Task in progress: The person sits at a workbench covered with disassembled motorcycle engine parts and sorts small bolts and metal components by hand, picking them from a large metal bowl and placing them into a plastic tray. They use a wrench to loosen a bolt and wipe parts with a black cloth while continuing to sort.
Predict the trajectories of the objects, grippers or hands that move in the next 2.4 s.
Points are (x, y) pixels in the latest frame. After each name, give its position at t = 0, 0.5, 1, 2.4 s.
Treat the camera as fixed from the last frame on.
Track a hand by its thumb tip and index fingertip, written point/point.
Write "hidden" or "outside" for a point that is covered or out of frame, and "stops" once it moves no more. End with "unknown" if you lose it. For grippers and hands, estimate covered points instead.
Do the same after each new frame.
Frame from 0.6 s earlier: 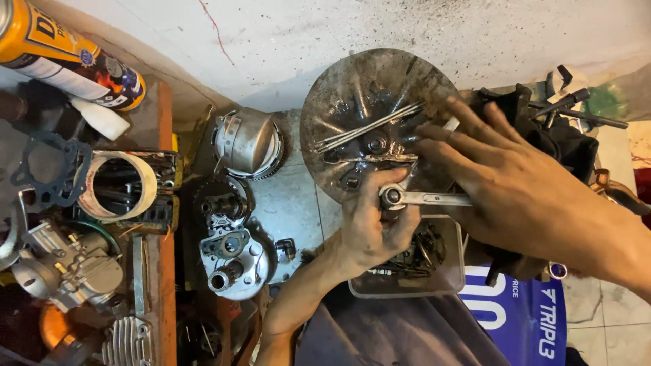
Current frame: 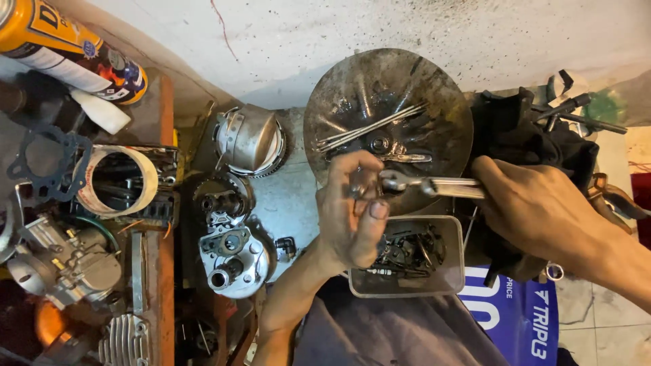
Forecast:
short silver ring wrench: (460, 189) (468, 190) (465, 224) (436, 204)
long silver open-end wrench: (439, 182) (452, 165) (442, 177) (453, 168)
metal bolt with nuts: (360, 190) (387, 167) (381, 176) (389, 191)
left hand: (386, 197)/(376, 169) (402, 191)/(401, 139) (403, 188)/(397, 159) (408, 205)/(392, 174)
right hand: (477, 202)/(486, 179) (509, 173)/(530, 156) (497, 198)/(507, 167) (471, 234)/(497, 212)

